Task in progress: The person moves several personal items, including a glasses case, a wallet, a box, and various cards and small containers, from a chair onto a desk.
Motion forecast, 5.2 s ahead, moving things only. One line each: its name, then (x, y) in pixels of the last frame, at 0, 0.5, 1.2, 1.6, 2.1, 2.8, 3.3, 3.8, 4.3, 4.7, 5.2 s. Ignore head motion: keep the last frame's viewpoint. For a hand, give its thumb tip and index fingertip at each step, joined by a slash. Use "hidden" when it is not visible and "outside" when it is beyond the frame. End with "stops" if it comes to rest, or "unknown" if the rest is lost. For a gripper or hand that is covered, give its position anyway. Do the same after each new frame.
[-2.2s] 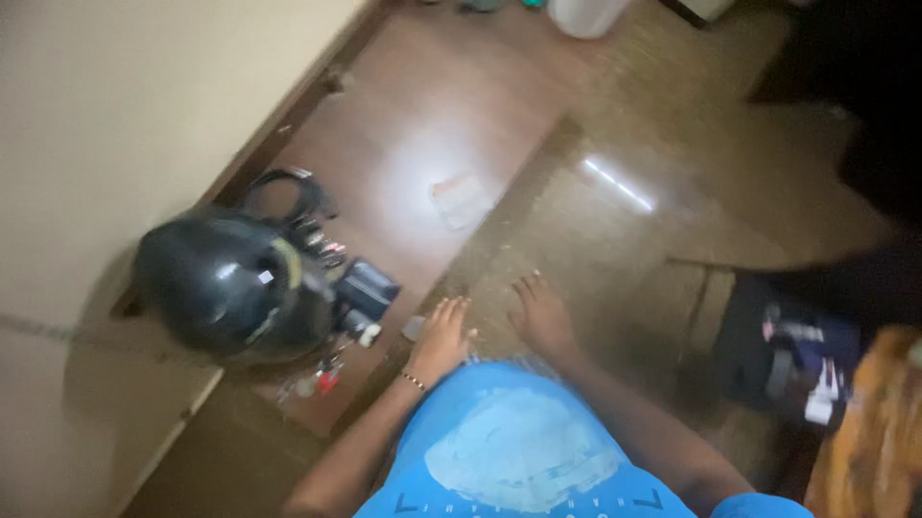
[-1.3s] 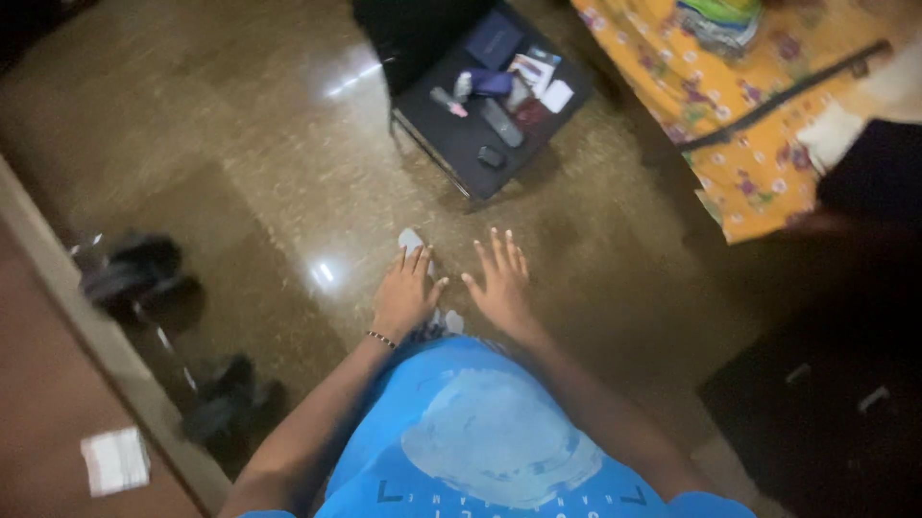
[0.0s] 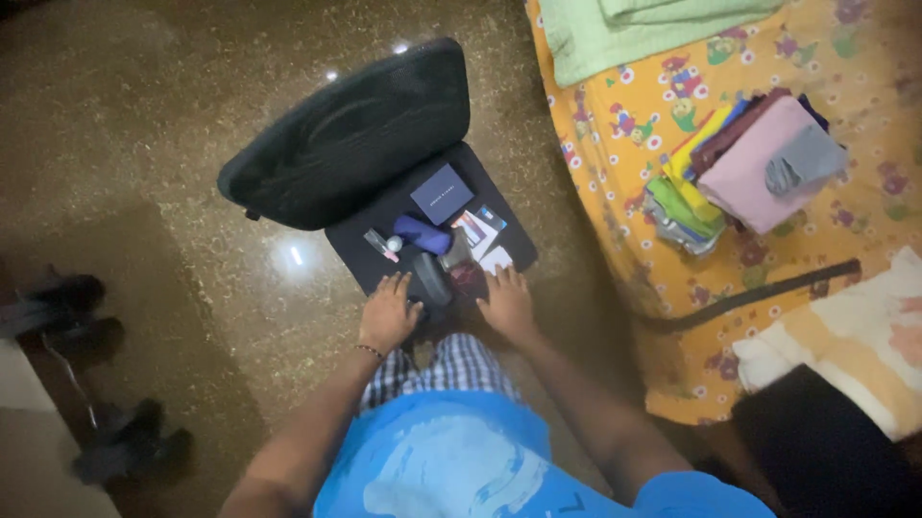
purple-blue glasses case: (422, 233) (438, 249) (467, 242) (408, 369) outside outside outside outside outside outside outside
left hand: (419, 305)/(405, 273) (450, 324)/(435, 301) (447, 334)/(437, 314) (360, 375)/(401, 366) outside/(301, 494) outside outside outside outside outside outside
right hand: (480, 301)/(489, 269) (454, 277)/(458, 249) (473, 254)/(476, 255) (444, 376)/(424, 335) (281, 511)/(262, 467) outside outside outside outside outside outside

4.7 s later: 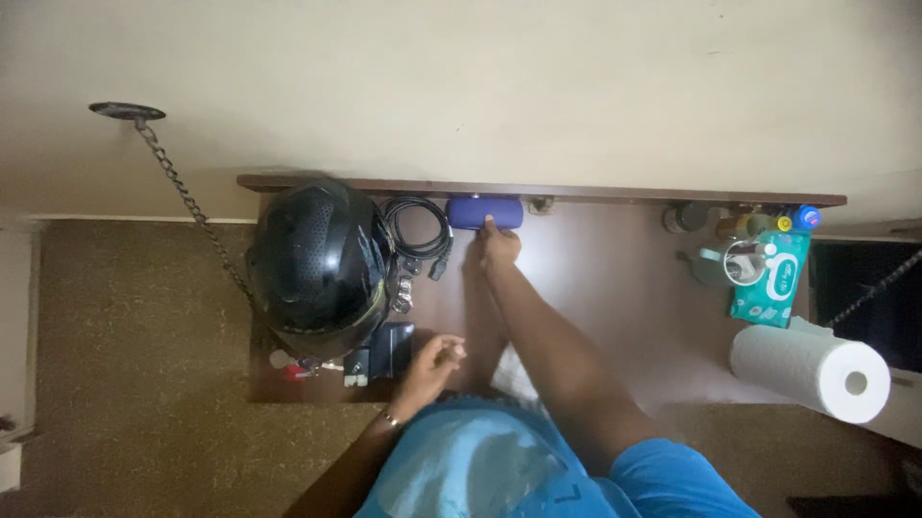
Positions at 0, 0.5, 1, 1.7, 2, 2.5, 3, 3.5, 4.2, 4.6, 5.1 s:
purple-blue glasses case: (484, 211) (508, 222) stops
left hand: (460, 358)/(461, 344) (478, 351)/(477, 325) (518, 489)/(553, 457) outside outside outside outside outside outside outside outside
right hand: (489, 216)/(489, 223) (516, 260)/(534, 251) (556, 517)/outside outside outside outside outside outside outside outside outside

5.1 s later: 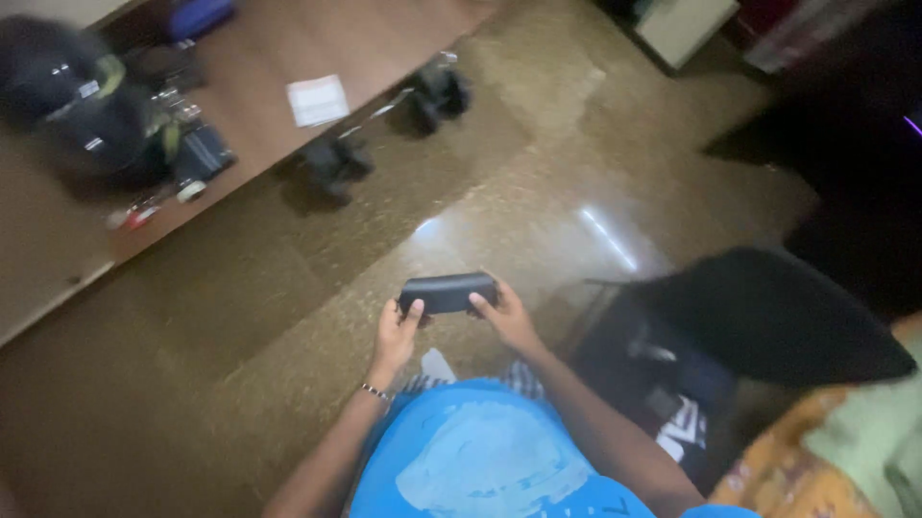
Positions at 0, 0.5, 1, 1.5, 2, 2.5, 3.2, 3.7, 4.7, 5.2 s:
black glasses case: (448, 294) (368, 232) (312, 143) (275, 90) (260, 72) (255, 71) (259, 81) stops
left hand: (418, 302)/(417, 303) (339, 250)/(341, 248) (284, 152)/(284, 157) (249, 99)/(260, 107) (235, 69)/(249, 83) (230, 72)/(250, 84) (296, 62)/(279, 41) (386, 167)/(394, 133) (588, 366)/(623, 352) (635, 385)/(671, 372)
right hand: (475, 299)/(480, 272) (385, 235)/(386, 197) (323, 135)/(314, 91) (276, 70)/(270, 36) (252, 41)/(250, 13) (238, 25)/outside (316, 56)/(321, 24) (419, 179)/(447, 159) (596, 377)/(626, 392) (648, 397)/(678, 407)

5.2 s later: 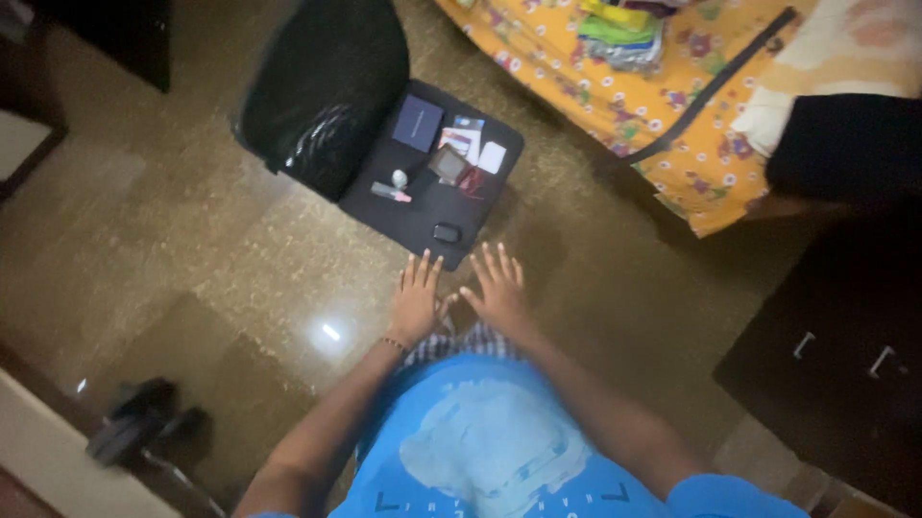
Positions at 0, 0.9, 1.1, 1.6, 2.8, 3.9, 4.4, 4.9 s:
brown leather wallet: (448, 164) (448, 164) (448, 164) (467, 165) (456, 266) outside outside outside
left hand: (450, 299)/(438, 257) (453, 249)/(427, 228) (456, 246)/(431, 229) (464, 249)/(443, 237) (464, 283)/(460, 276) outside outside outside
right hand: (463, 290)/(475, 254) (469, 213)/(467, 185) (470, 207)/(468, 182) (473, 186)/(485, 160) (456, 260)/(446, 245) outside outside outside

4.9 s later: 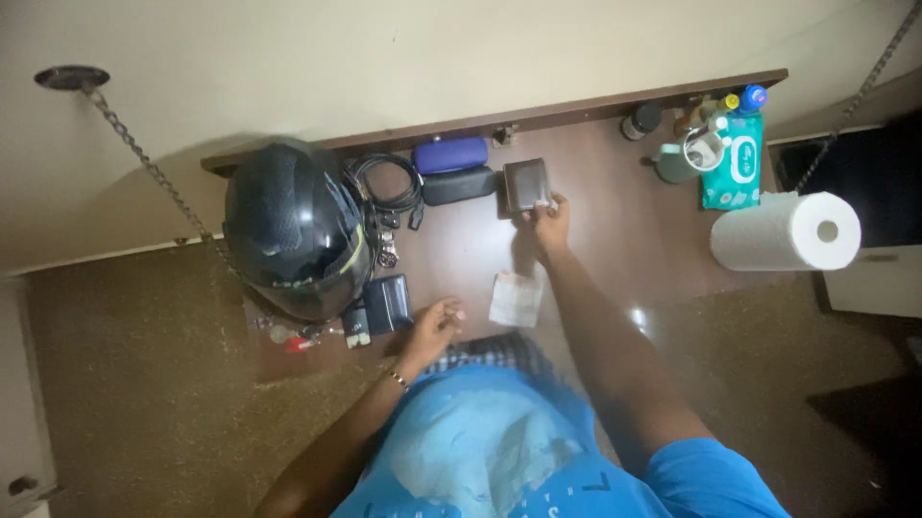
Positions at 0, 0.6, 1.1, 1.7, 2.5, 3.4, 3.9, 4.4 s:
brown leather wallet: (527, 186) (503, 176) (497, 170) (518, 186) stops
left hand: (458, 326)/(460, 302) (479, 300)/(474, 286) (494, 301)/(488, 290) (485, 344)/(486, 320) outside outside outside outside
right hand: (537, 207)/(550, 196) (522, 184)/(524, 177) (515, 185)/(518, 179) (526, 282)/(529, 274) outside outside outside outside

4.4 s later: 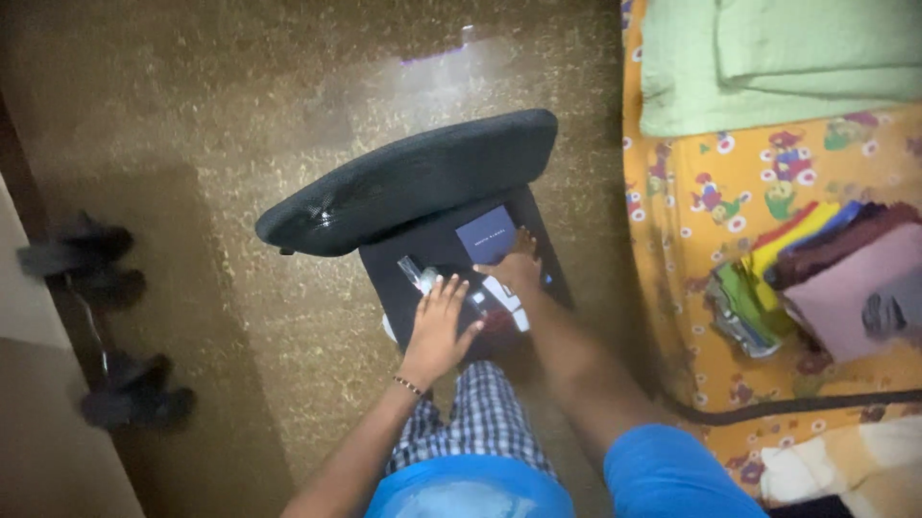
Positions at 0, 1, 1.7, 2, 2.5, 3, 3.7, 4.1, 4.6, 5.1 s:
navy blue box: (487, 236) (510, 211) (400, 399) (256, 498) outside outside outside outside outside outside
left hand: (480, 325)/(462, 282) (484, 319)/(465, 290) (366, 422)/(364, 385) outside/(239, 503) outside outside outside outside outside outside
right hand: (475, 271)/(525, 226) (517, 219)/(536, 194) (363, 406)/(348, 377) (245, 503)/(224, 469) outside/(72, 499) outside outside outside outside outside

